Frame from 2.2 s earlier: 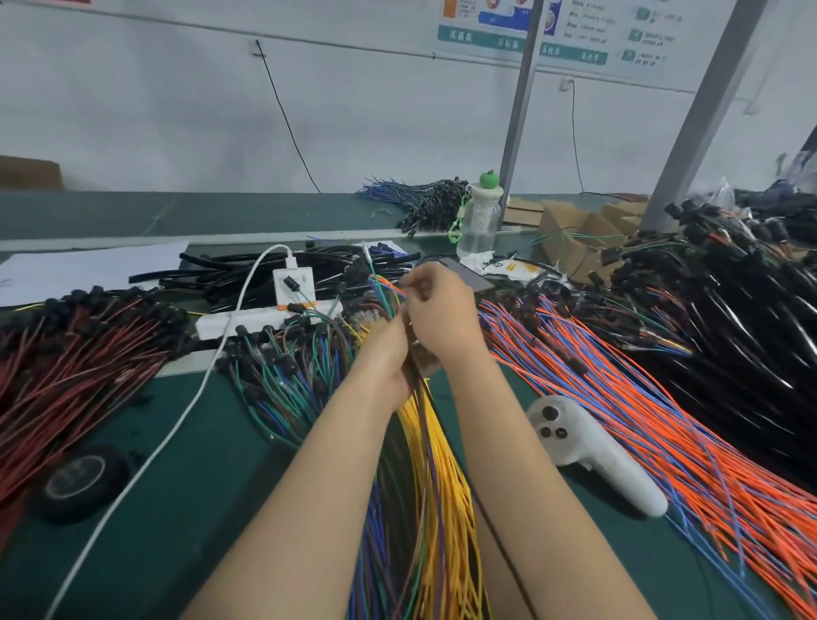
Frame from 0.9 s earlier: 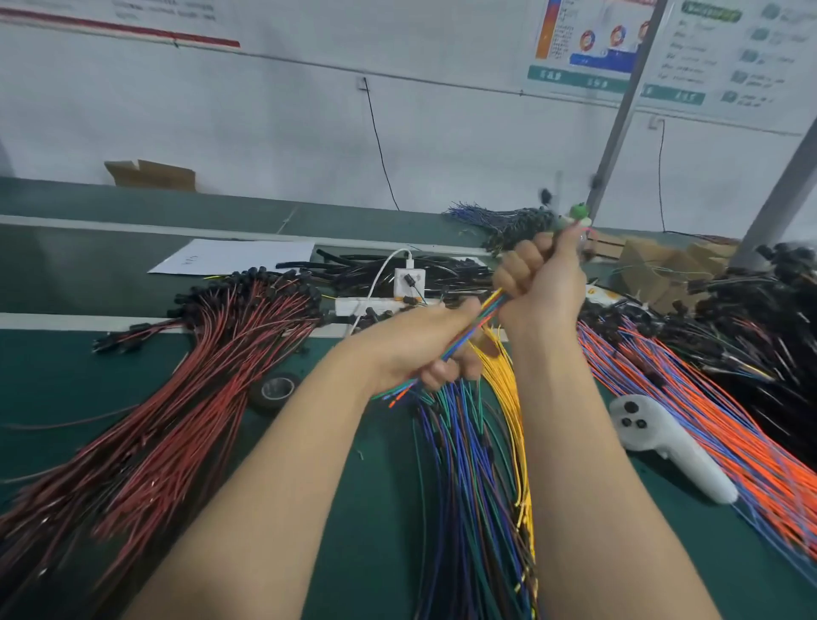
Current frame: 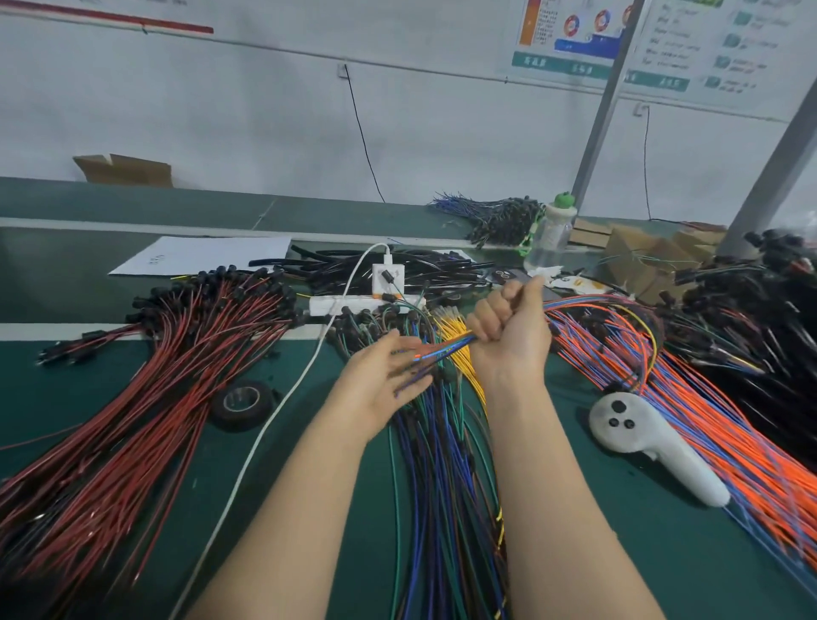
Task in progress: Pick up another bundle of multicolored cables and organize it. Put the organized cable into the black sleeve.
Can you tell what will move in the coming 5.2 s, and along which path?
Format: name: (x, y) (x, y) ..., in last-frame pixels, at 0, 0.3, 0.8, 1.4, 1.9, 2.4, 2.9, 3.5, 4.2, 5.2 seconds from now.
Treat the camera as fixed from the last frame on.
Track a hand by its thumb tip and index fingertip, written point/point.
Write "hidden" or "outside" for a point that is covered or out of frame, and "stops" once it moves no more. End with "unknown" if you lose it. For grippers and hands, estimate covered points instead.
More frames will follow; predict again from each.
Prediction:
multicolored cable bundle: (555, 307) (533, 309) (532, 309) (554, 305) (541, 313) (556, 320) (578, 290) (604, 278) (628, 283) (509, 330)
black sleeve tube: hidden hidden hidden hidden hidden hidden hidden (430, 265) (546, 253) (288, 416)
left hand: (401, 334)/(422, 346) (412, 348)/(426, 343) (398, 327)/(433, 327) (439, 362)/(447, 366) (402, 314)/(445, 319) (462, 351)/(466, 337) (481, 293)/(473, 284) (419, 278)/(419, 272) (544, 246)/(522, 263) (419, 356)/(422, 353)
right hand: (536, 275)/(510, 295) (506, 283)/(480, 306) (495, 279)/(472, 303) (533, 281)/(505, 303) (511, 285)/(486, 305) (531, 293)/(507, 307) (559, 274)/(537, 276) (570, 261)/(544, 263) (572, 246)/(543, 249) (438, 347)/(454, 365)

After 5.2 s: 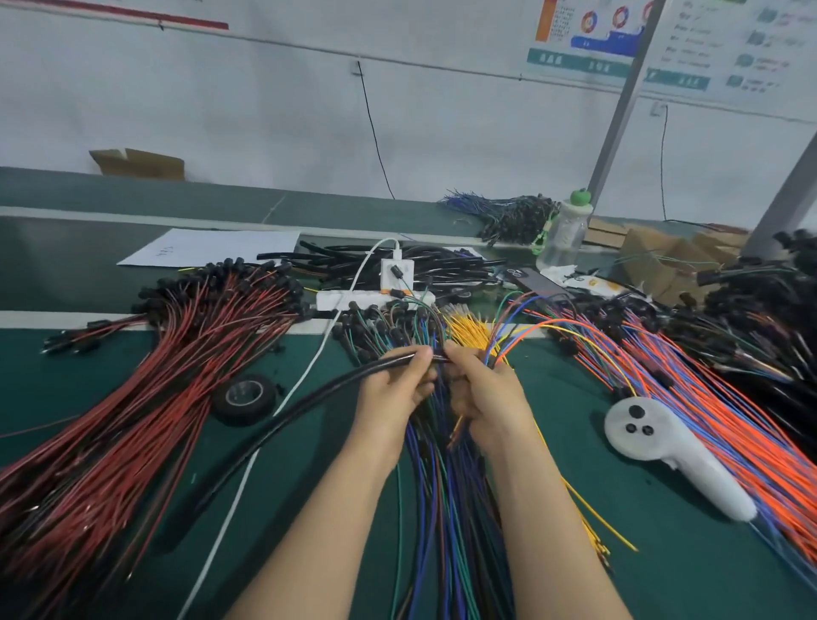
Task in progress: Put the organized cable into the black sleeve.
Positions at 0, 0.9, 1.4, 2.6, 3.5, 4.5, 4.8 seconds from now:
multicolored cable bundle: (523, 329) (595, 342) (600, 344) stops
black sleeve tube: (291, 412) (326, 396) (322, 401) (326, 390) (325, 407) (329, 403) (332, 399)
left hand: (428, 353)/(431, 350) (446, 370)/(458, 375) (442, 366)/(453, 372) (456, 378)/(467, 383) (452, 372)/(466, 373) (457, 372)/(470, 375) (458, 377)/(472, 380)
right hand: (448, 345)/(465, 363) (582, 338)/(556, 355) stops

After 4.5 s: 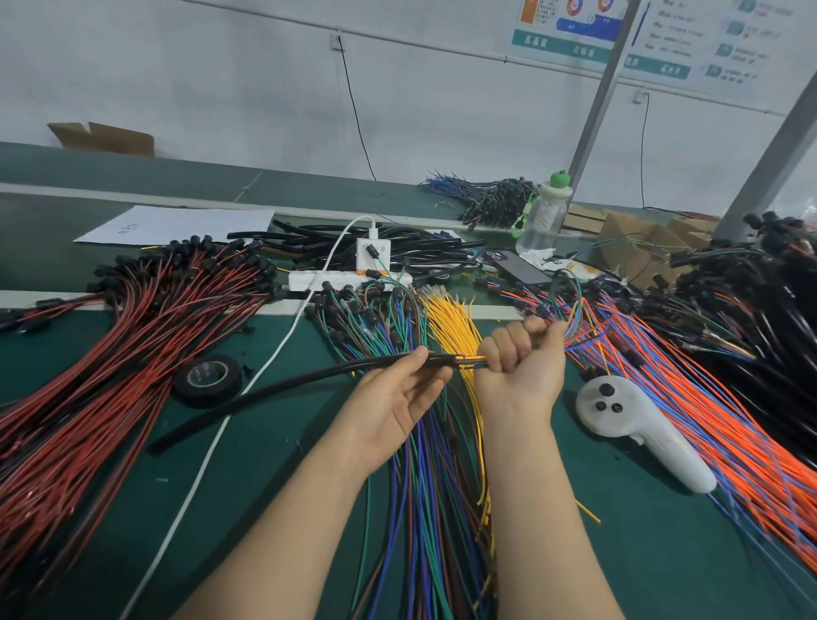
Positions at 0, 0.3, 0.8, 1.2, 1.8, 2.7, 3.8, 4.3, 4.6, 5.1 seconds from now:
multicolored cable bundle: (572, 322) (573, 323) (568, 321) (565, 319) (564, 319) (556, 320) (557, 324) (498, 326) (456, 277) (430, 267)
black sleeve tube: (296, 382) (300, 379) (293, 385) (287, 387) (288, 385) (283, 382) (281, 374) (253, 363) (170, 318) (191, 313)
left hand: (429, 350)/(442, 354) (431, 355)/(445, 359) (424, 348)/(436, 349) (417, 343)/(427, 340) (430, 349)/(436, 348) (439, 353)/(440, 355) (439, 354)/(446, 353) (424, 328)/(432, 325) (353, 272)/(353, 263) (355, 255)/(360, 258)
right hand: (559, 316)/(533, 329) (560, 317)/(533, 327) (554, 311)/(522, 324) (548, 309)/(514, 323) (547, 307)/(510, 322) (540, 301)/(500, 321) (544, 309)/(507, 324) (455, 294)/(412, 299) (527, 242)/(522, 256) (487, 241)/(467, 243)

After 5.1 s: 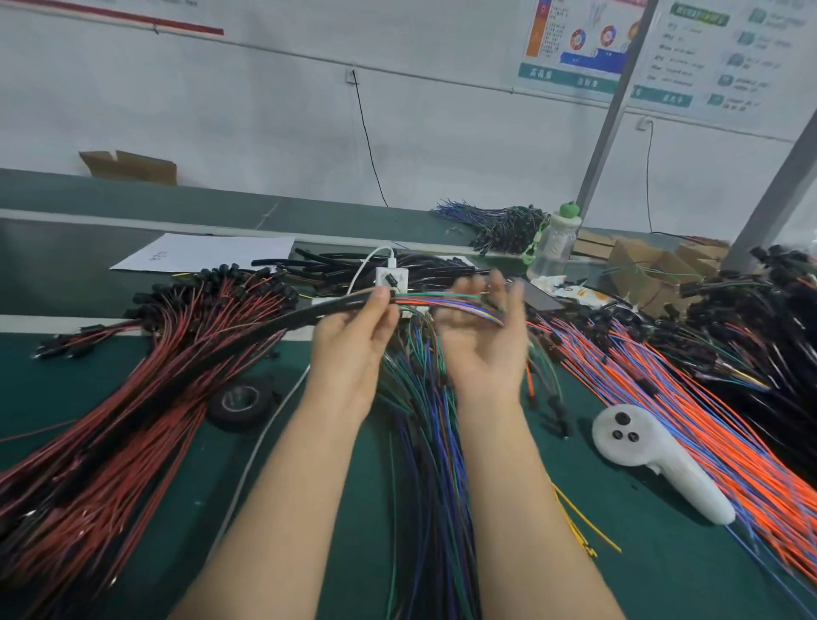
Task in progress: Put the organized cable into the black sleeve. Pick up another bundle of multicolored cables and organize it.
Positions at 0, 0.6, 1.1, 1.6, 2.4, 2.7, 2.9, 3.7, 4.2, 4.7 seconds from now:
multicolored cable bundle: (453, 302) (488, 340) (521, 337) (489, 333) (570, 324) (716, 278) outside outside hidden hidden
black sleeve tube: (236, 345) (293, 355) (302, 350) (297, 339) (521, 311) (679, 252) (771, 280) outside hidden hidden
left hand: (384, 290)/(389, 294) (415, 314)/(423, 311) (386, 305)/(403, 313) (404, 292)/(424, 303) (507, 294)/(518, 301) (695, 228)/(641, 247) outside outside (365, 287)/(371, 275) (201, 416)/(198, 421)
right hand: (505, 277)/(488, 279) (514, 311)/(486, 326) (516, 297)/(485, 325) (530, 305)/(514, 314) (577, 305)/(549, 299) (748, 256)/(652, 253) outside outside (385, 294)/(367, 293) (263, 322)/(248, 338)

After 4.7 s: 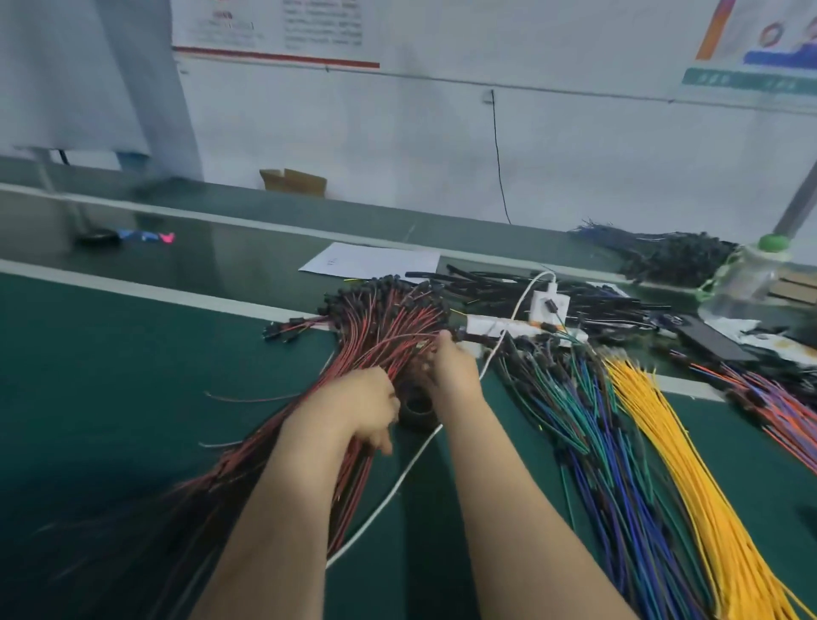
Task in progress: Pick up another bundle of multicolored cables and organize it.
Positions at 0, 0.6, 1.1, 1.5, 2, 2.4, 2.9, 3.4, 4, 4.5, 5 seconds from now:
red and black cable with connector: (402, 343) (483, 242) (708, 305) (567, 436) (519, 458) (529, 453) (550, 413) (534, 378) (554, 383) (581, 412) (571, 405)
blue and green cables with connectors: hidden hidden hidden hidden (714, 440) (666, 500) (666, 500) (635, 437) (658, 408) (665, 416) (656, 416)
left hand: (392, 413)/(384, 416) (486, 263)/(486, 285) (728, 90)/(743, 148) (577, 321)/(605, 333) (543, 378)/(563, 391) (548, 381)/(568, 402) (626, 466)/(567, 458) (572, 412)/(558, 412) (584, 395)/(585, 404) (600, 430)/(593, 436) (592, 414)/(592, 425)
right hand: (439, 335)/(421, 347) (536, 241)/(527, 214) (761, 160)/(747, 114) (558, 450)/(600, 455) (695, 351)/(685, 354) (685, 382)/(670, 386) (647, 437)/(647, 452) (599, 402)/(594, 410) (585, 401)/(588, 406) (605, 403)/(604, 426) (614, 398)/(606, 408)

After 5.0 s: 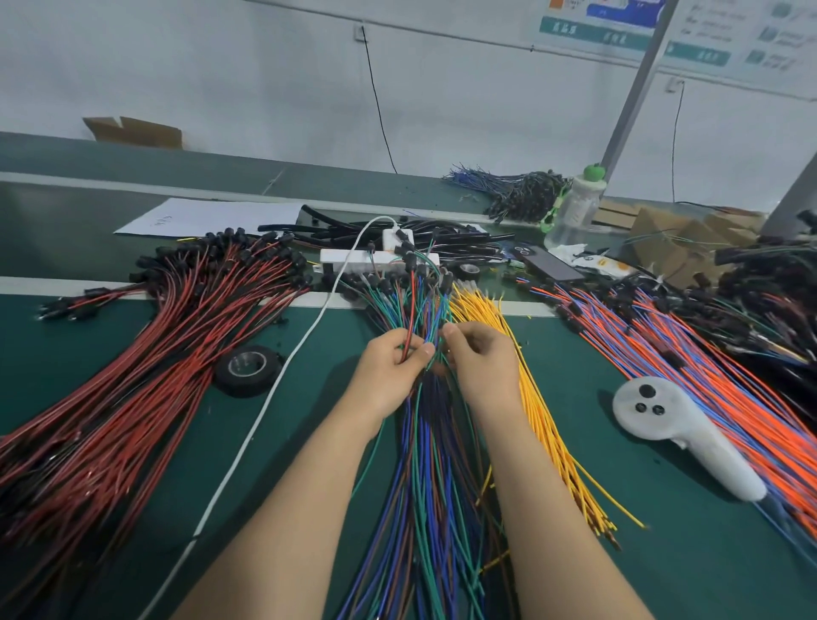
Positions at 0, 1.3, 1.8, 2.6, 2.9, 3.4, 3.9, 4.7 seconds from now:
red and black cable with connector: (408, 339) (427, 331) (418, 341) (420, 347) (409, 337) (368, 328) (372, 336) (439, 326)
blue and green cables with connectors: (437, 330) (443, 331) (444, 334) (446, 340) (432, 345) (393, 380) (404, 328) (447, 349)
left hand: (429, 344)/(428, 354) (435, 335)/(448, 356) (433, 339)/(436, 355) (441, 354)/(437, 365) (427, 337)/(422, 353) (400, 307)/(393, 335) (377, 145)/(405, 190) (454, 288)/(461, 326)
right hand: (446, 326)/(439, 336) (446, 320)/(439, 338) (445, 330)/(445, 343) (446, 329)/(452, 353) (448, 321)/(441, 340) (405, 351)/(392, 357) (477, 369)/(498, 367) (500, 269)/(463, 272)

